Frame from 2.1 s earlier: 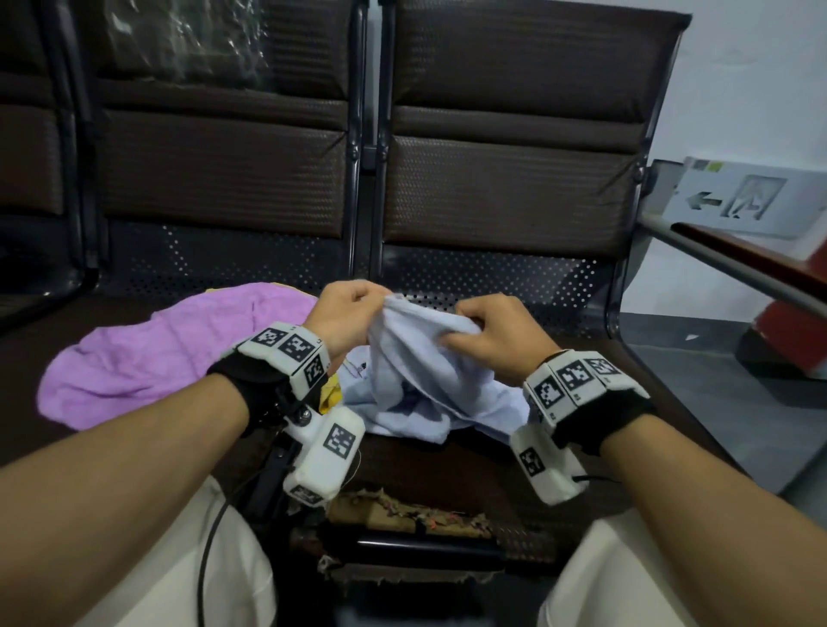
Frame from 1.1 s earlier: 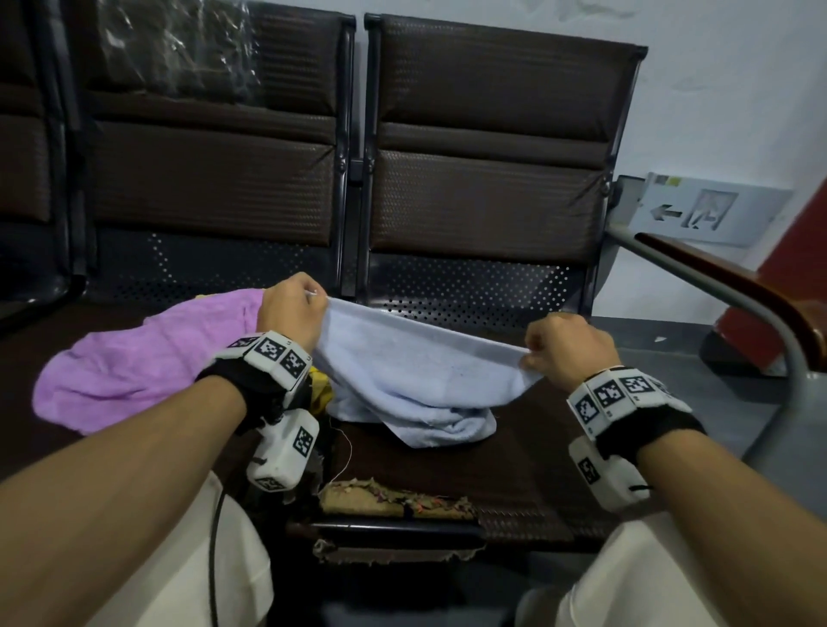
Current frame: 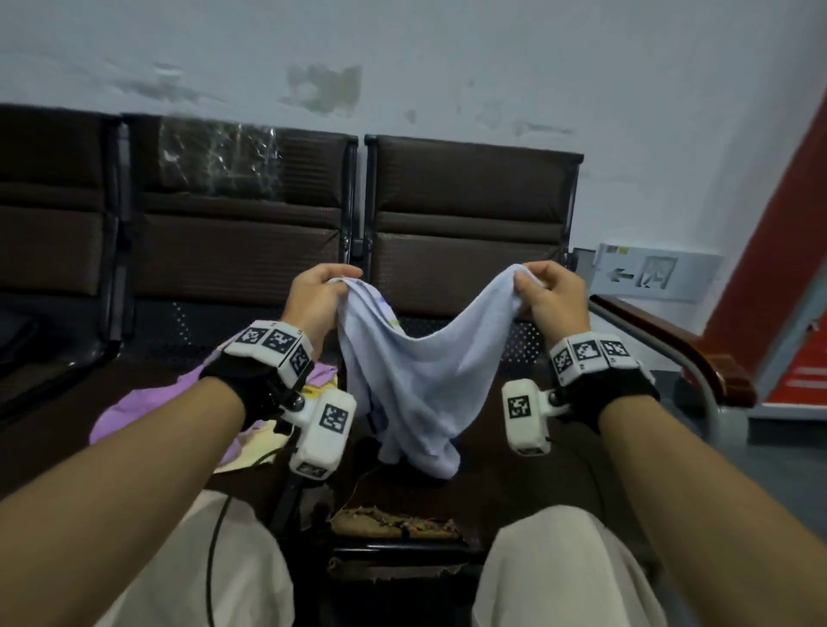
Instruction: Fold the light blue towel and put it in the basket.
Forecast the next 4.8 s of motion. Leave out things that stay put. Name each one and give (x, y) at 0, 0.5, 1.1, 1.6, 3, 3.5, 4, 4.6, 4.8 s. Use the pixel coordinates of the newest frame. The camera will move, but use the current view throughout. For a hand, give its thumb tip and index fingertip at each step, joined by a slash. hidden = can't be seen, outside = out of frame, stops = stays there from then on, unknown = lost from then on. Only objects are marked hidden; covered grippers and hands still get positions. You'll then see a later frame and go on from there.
light blue towel: (424, 381) (417, 425) (408, 460) (403, 471) (408, 479) (409, 409) (421, 347) (440, 479) (439, 482)
left hand: (344, 286)/(362, 273) (308, 290)/(316, 280) (364, 351)/(377, 344) (393, 368)/(403, 361) (383, 384)/(402, 376) (354, 281)/(365, 288) (366, 241)/(377, 242) (386, 443)/(404, 433) (391, 433)/(404, 425)
right hand: (516, 273)/(514, 271) (532, 294)/(535, 299) (454, 346)/(453, 347) (425, 381)/(423, 382) (450, 407)/(459, 402) (459, 286)/(450, 286) (452, 248)/(458, 247) (475, 455)/(480, 448) (474, 447)/(478, 442)

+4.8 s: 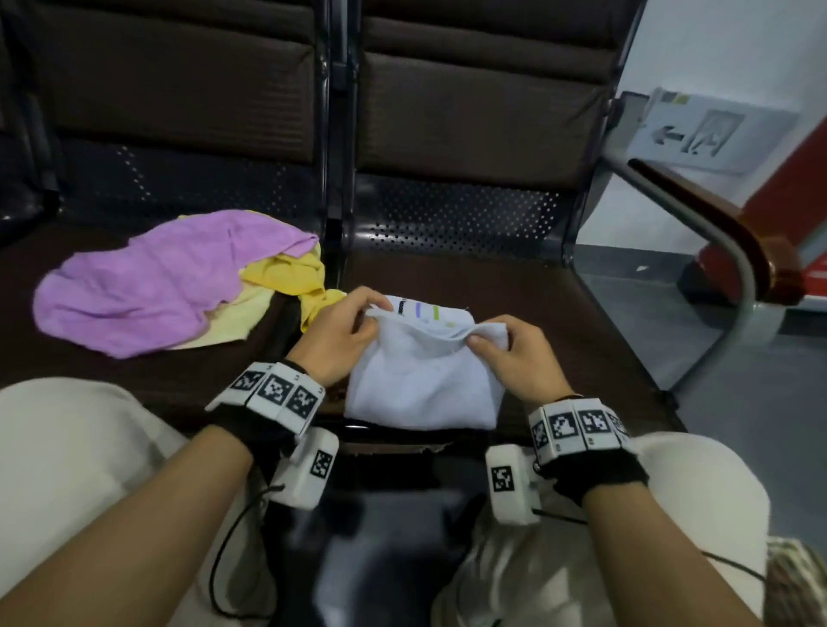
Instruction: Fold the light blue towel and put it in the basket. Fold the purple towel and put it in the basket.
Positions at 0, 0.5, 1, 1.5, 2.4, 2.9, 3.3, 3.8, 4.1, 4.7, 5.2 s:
light blue towel: (426, 371) (426, 332) (428, 323) (439, 365) (438, 326) outside outside outside outside outside hidden
left hand: (374, 319)/(390, 311) (381, 302)/(388, 283) (404, 381)/(408, 356) (387, 345)/(387, 352) (418, 362)/(460, 301) (695, 383)/(686, 359) outside/(819, 546) outside outside (558, 253)/(552, 269) (246, 293)/(247, 281)
right hand: (469, 336)/(474, 331) (455, 320)/(461, 303) (466, 354)/(454, 355) (474, 372)/(466, 356) (448, 323)/(454, 308) outside outside outside outside (592, 304)/(584, 302) (338, 275)/(336, 276)

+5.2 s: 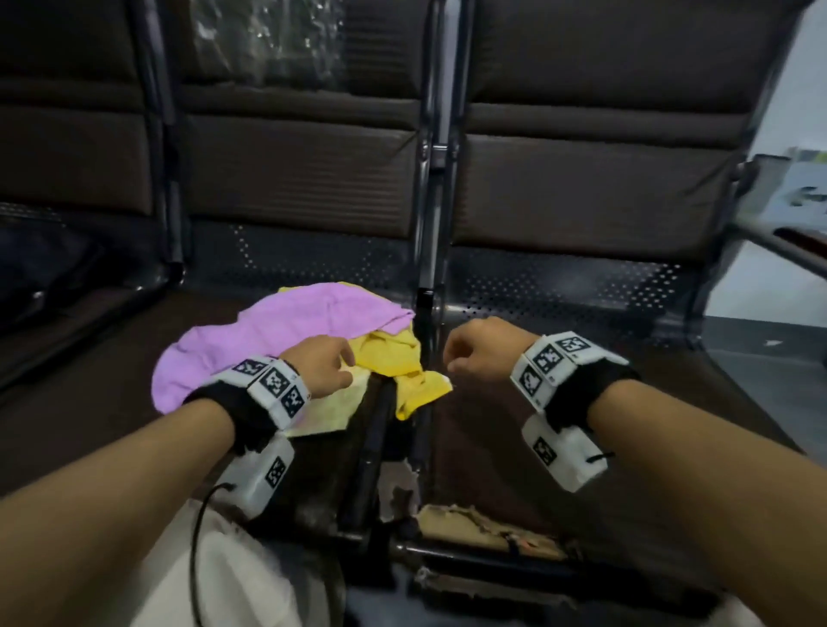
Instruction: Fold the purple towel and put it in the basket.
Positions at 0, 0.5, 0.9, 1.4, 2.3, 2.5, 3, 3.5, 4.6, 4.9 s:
purple towel: (278, 330) (278, 336) (274, 328) (487, 370) (527, 430) (532, 433) (538, 400) (523, 378) (519, 393) (523, 394)
left hand: (348, 380)/(348, 365) (299, 391)/(285, 378) (371, 311)/(371, 327) (454, 329)/(455, 313) (477, 379)/(453, 364) (484, 403)/(443, 419) (521, 353)/(523, 348) (489, 377)/(471, 380) (525, 329)/(529, 318) (526, 348)/(532, 331)
right hand: (448, 365)/(444, 364) (372, 368)/(368, 348) (372, 353)/(372, 333) (567, 268)/(554, 274) (582, 431)/(606, 431) (610, 479)/(621, 456) (559, 342)/(559, 317) (572, 304)/(570, 315) (547, 330)/(535, 323) (550, 336)/(536, 325)

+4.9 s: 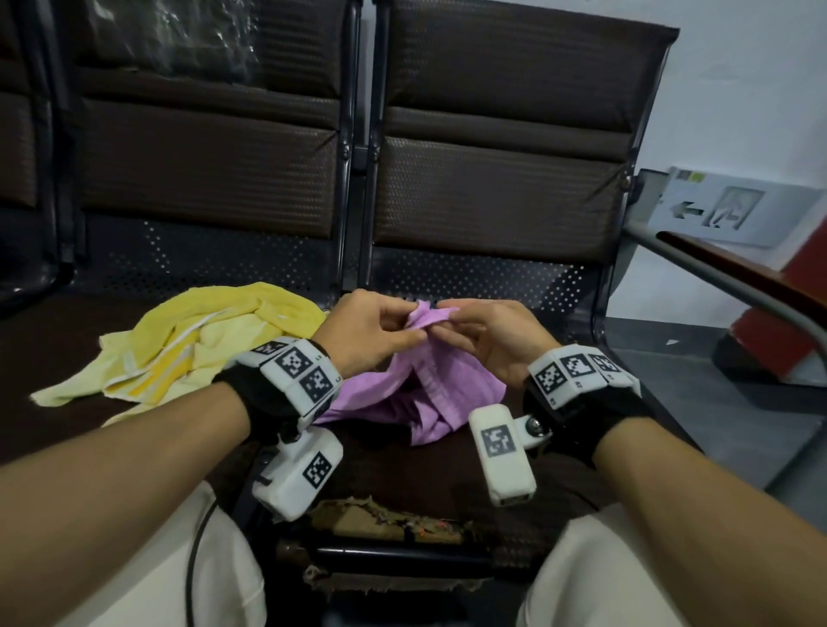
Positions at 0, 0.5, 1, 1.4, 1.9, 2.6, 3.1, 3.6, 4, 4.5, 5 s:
purple towel: (426, 381) (422, 380) (432, 394) (400, 371) (389, 389) (451, 337) (471, 371) (434, 434) (428, 461) (416, 476) (428, 475)
left hand: (425, 332)/(431, 316) (399, 300)/(376, 328) (399, 323)/(390, 331) (321, 261)/(339, 263) (301, 282)/(303, 307) (330, 231)/(344, 219) (283, 153)/(296, 144) (337, 271)/(346, 277) (387, 297)/(390, 299) (409, 323)/(421, 327) (402, 329)/(422, 327)
right hand: (448, 320)/(435, 310) (449, 337)/(470, 355) (460, 351)/(484, 371) (493, 374)/(518, 363) (510, 368)/(496, 359) (586, 250)/(584, 252) (658, 156)/(652, 165) (553, 301)/(549, 285) (475, 347)/(459, 341) (417, 338)/(421, 344) (417, 353)/(434, 358)

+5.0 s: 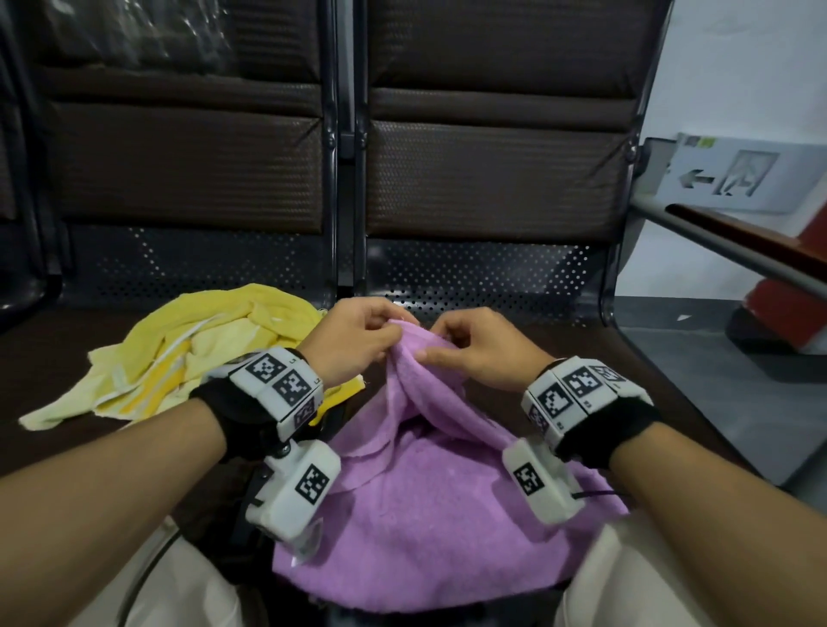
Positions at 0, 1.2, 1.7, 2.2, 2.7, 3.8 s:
purple towel: (433, 485) (408, 319) (462, 182) (466, 553) (457, 441) (464, 486)
left hand: (398, 329)/(418, 326) (312, 74)/(329, 77) (363, 148)/(381, 143) (384, 418)/(403, 406) (405, 380)/(402, 356) (406, 448)/(410, 444)
right hand: (415, 355)/(433, 359) (474, 95)/(500, 93) (520, 172)/(547, 172) (501, 437)/(518, 438) (490, 410)/(499, 376) (503, 461)/(510, 436)

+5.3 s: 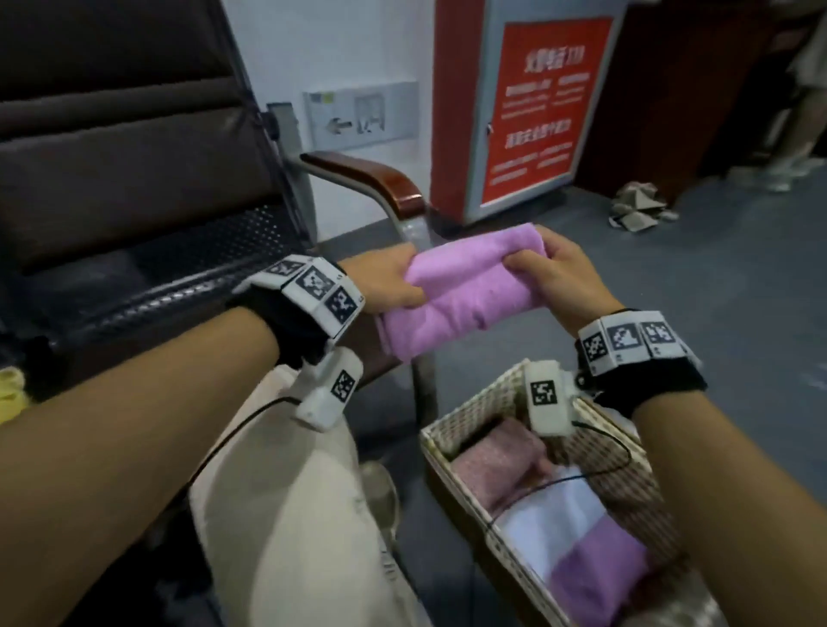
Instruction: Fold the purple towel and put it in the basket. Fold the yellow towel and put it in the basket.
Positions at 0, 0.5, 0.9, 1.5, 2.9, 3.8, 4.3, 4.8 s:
purple towel: (463, 291) (578, 481) (598, 566) (587, 556) hidden hidden hidden hidden
yellow towel: (10, 394) (10, 394) (10, 394) (10, 394) outside (62, 383) (154, 386) (157, 360)
left hand: (426, 300)/(421, 277) (537, 492)/(536, 479) (551, 558)/(551, 550) (334, 285)/(342, 288) outside outside (12, 340)/(15, 350) (26, 335)/(46, 321)
right hand: (508, 267)/(503, 250) (603, 467)/(593, 458) (608, 531)/(601, 521) (395, 313)/(386, 313) outside outside (6, 367)/(34, 354) (29, 296)/(50, 312)

